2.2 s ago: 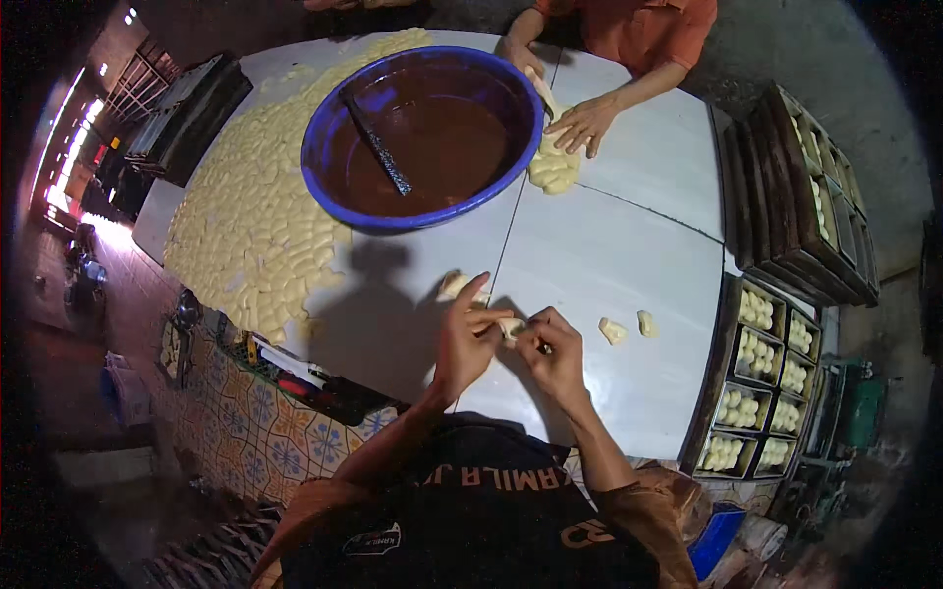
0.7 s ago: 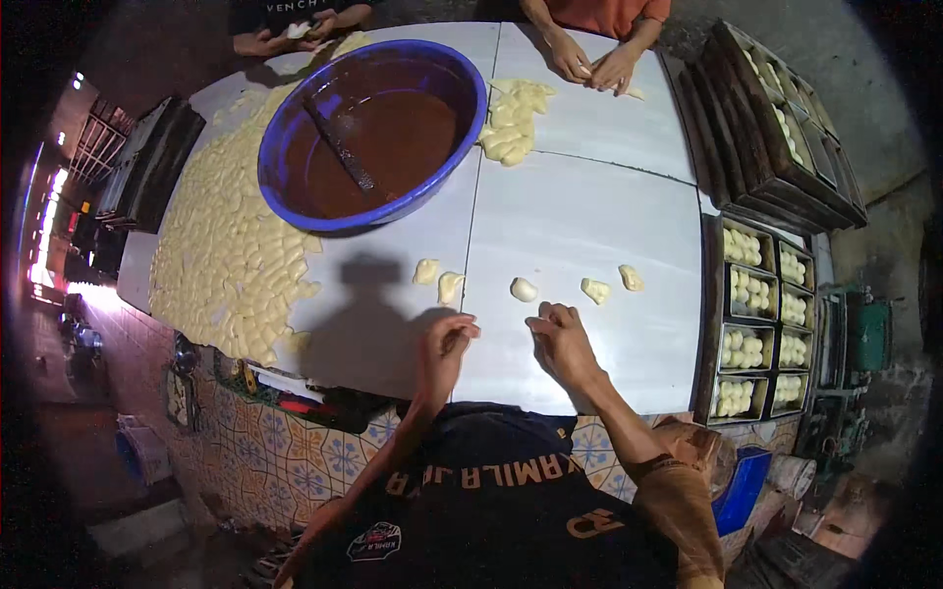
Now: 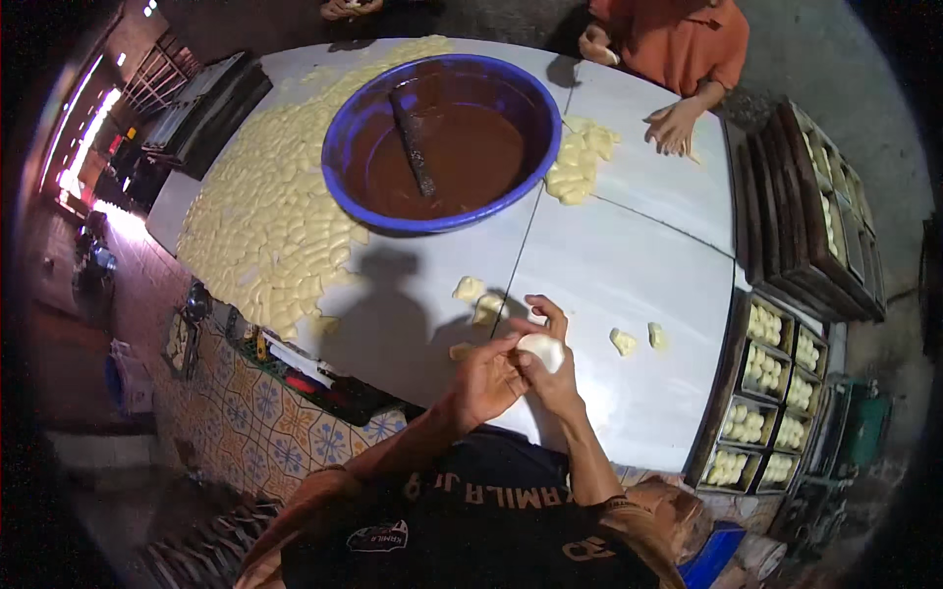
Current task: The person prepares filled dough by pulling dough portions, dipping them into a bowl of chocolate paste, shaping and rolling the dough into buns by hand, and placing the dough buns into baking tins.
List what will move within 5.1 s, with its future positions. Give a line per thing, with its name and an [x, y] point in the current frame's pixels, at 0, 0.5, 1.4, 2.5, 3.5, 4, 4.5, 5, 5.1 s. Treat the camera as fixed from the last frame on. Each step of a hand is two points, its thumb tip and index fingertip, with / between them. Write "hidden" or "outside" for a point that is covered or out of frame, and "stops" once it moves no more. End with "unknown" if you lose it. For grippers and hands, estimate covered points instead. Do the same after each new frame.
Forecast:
round dough bun: [539, 350] [467, 211] [525, 346] [563, 345] [553, 337] [546, 332] stops
pale dough piece: hidden hidden hidden hidden [342, 282] [499, 392] stops
left hand: [510, 326]/[542, 328] [504, 157]/[491, 198] [518, 343]/[525, 334] [533, 377]/[532, 343] [354, 320]/[316, 326] [351, 324]/[333, 325] [351, 334]/[340, 315] [352, 335]/[339, 328] [354, 331]/[341, 323]
right hand: [521, 355]/[528, 300] [547, 328]/[551, 284] [530, 360]/[530, 349] [563, 349]/[564, 323] [358, 286]/[349, 266] [519, 387]/[509, 377] [359, 327]/[355, 320] [438, 314]/[438, 300] [365, 294]/[365, 277]

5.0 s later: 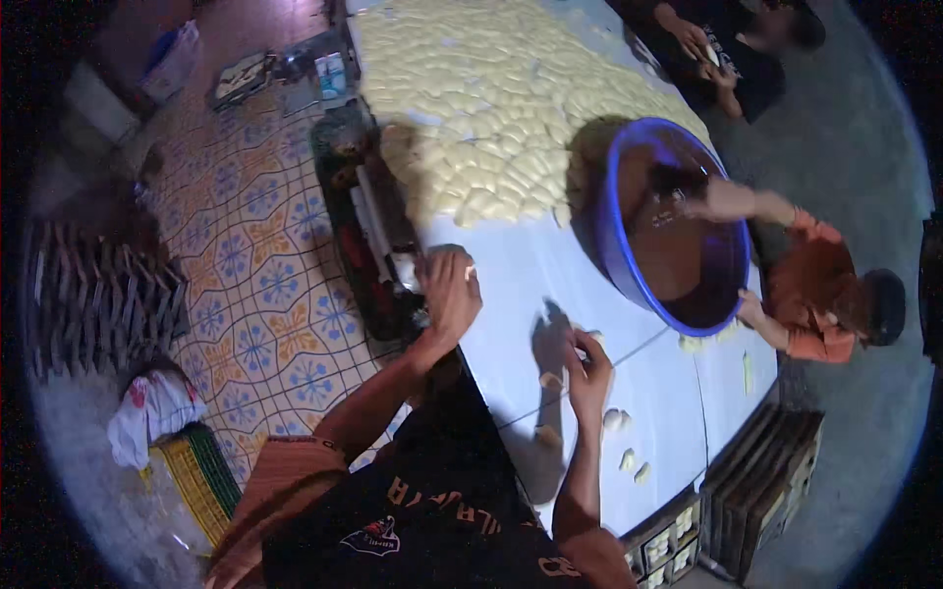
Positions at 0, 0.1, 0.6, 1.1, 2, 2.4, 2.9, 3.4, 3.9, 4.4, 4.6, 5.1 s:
clump of dough portions: hidden hidden hidden hidden hidden hidden hidden hidden [566, 210] [598, 397] [615, 460] [597, 463]
left hand: [470, 273]/[469, 258] [477, 273]/[475, 255] [475, 263]/[467, 253] [466, 267]/[462, 235] [441, 268]/[438, 246] [425, 271]/[431, 248] [450, 271]/[458, 243] [499, 274]/[509, 251] [461, 273]/[471, 252] [447, 261]/[456, 240] [463, 262]/[470, 241] [607, 446]/[607, 447]
right hand: [567, 342]/[571, 329] [528, 264]/[536, 249] [602, 332]/[600, 324] [481, 200]/[488, 195] [503, 354]/[500, 329] [512, 220]/[528, 206] [542, 346]/[540, 316] [603, 194]/[611, 187] [561, 209]/[584, 196] [621, 389]/[622, 370] [648, 465]/[642, 440] [603, 476]/[624, 458]

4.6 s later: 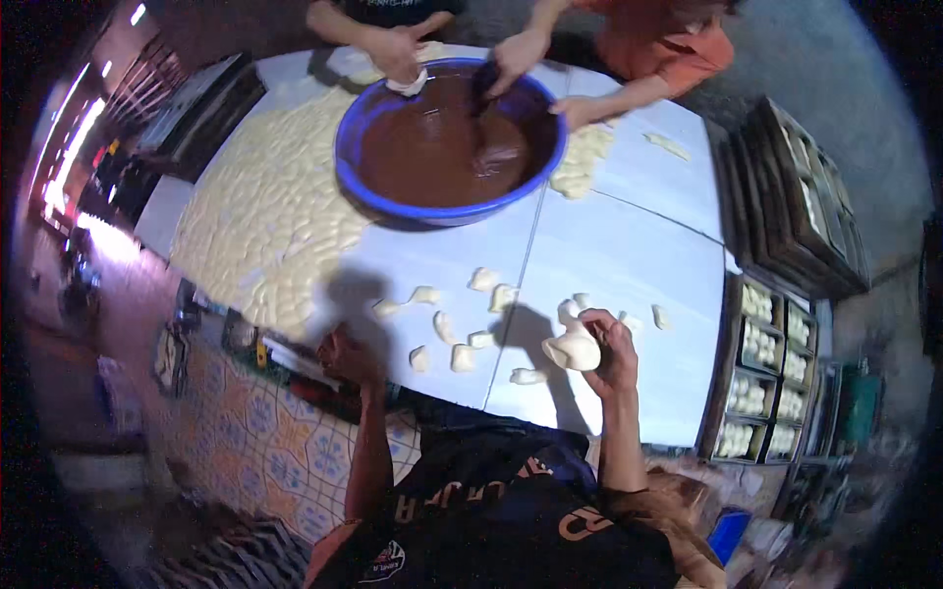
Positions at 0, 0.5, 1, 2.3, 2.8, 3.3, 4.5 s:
pale dough portion: hidden hidden hidden [543, 376] [515, 364] [493, 362] [555, 331]
left hand: [360, 327]/[349, 310] [569, 341]/[582, 338] [535, 315]/[537, 328] [532, 342]/[543, 334] [519, 330]/[538, 346] [495, 324]/[503, 335] [529, 310]/[546, 308]
right hand: [605, 324]/[581, 309] [589, 367]/[596, 335] [628, 359]/[631, 345] [550, 382]/[548, 360] [573, 359]/[570, 338] [573, 368]/[579, 345] [554, 324]/[535, 293]

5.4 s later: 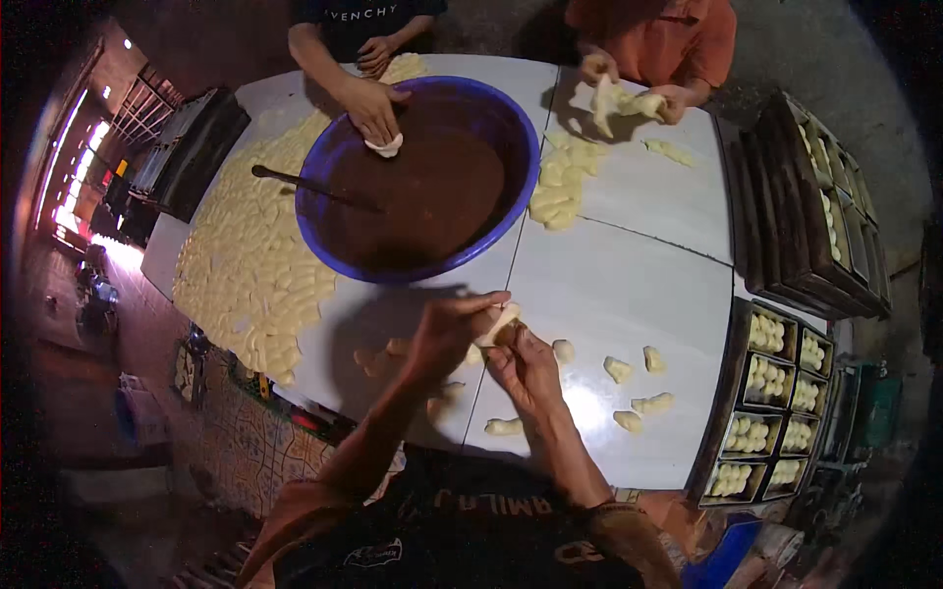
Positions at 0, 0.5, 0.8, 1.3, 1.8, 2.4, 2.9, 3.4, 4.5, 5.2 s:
pale dough portion: [498, 324] [513, 382] [528, 399] [533, 421] [557, 377] hidden hidden hidden hidden [562, 386]
small dough lump: [617, 370] [617, 370] [617, 370] [617, 370] [617, 370] [531, 395] [547, 347] [479, 236] [540, 407] [541, 427]
left hand: [488, 303]/[493, 288] [502, 374]/[496, 339] [519, 408]/[529, 384] [537, 410]/[533, 401] [517, 392]/[516, 374] [523, 390]/[533, 375] [457, 305]/[529, 315] [461, 220]/[464, 244] [530, 407]/[532, 394] [538, 421]/[543, 393]
right hand: [524, 330]/[513, 310] [517, 395]/[517, 379] [542, 404]/[545, 388] [542, 416]/[541, 408] [571, 390]/[574, 367] [528, 395]/[529, 375] [542, 399]/[534, 323] [542, 349]/[549, 314] [550, 395]/[550, 385] [544, 418]/[542, 394]

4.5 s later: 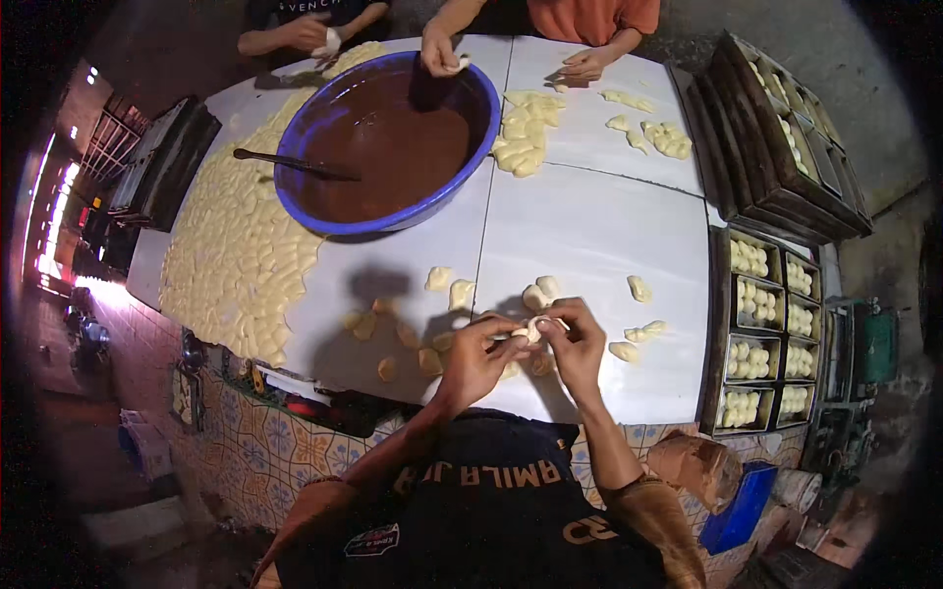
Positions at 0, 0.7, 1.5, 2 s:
small dough lump: [532, 331] [537, 355] [566, 300] [566, 300]
oblong dough piece: [639, 287] [639, 287] [617, 297] [532, 321]
left hand: [523, 337]/[523, 326] [534, 354]/[534, 325] [520, 329]/[528, 314] [514, 313]/[523, 308]
right hand: [541, 323]/[540, 312] [539, 353]/[533, 331] [604, 304]/[608, 287] [509, 319]/[507, 284]

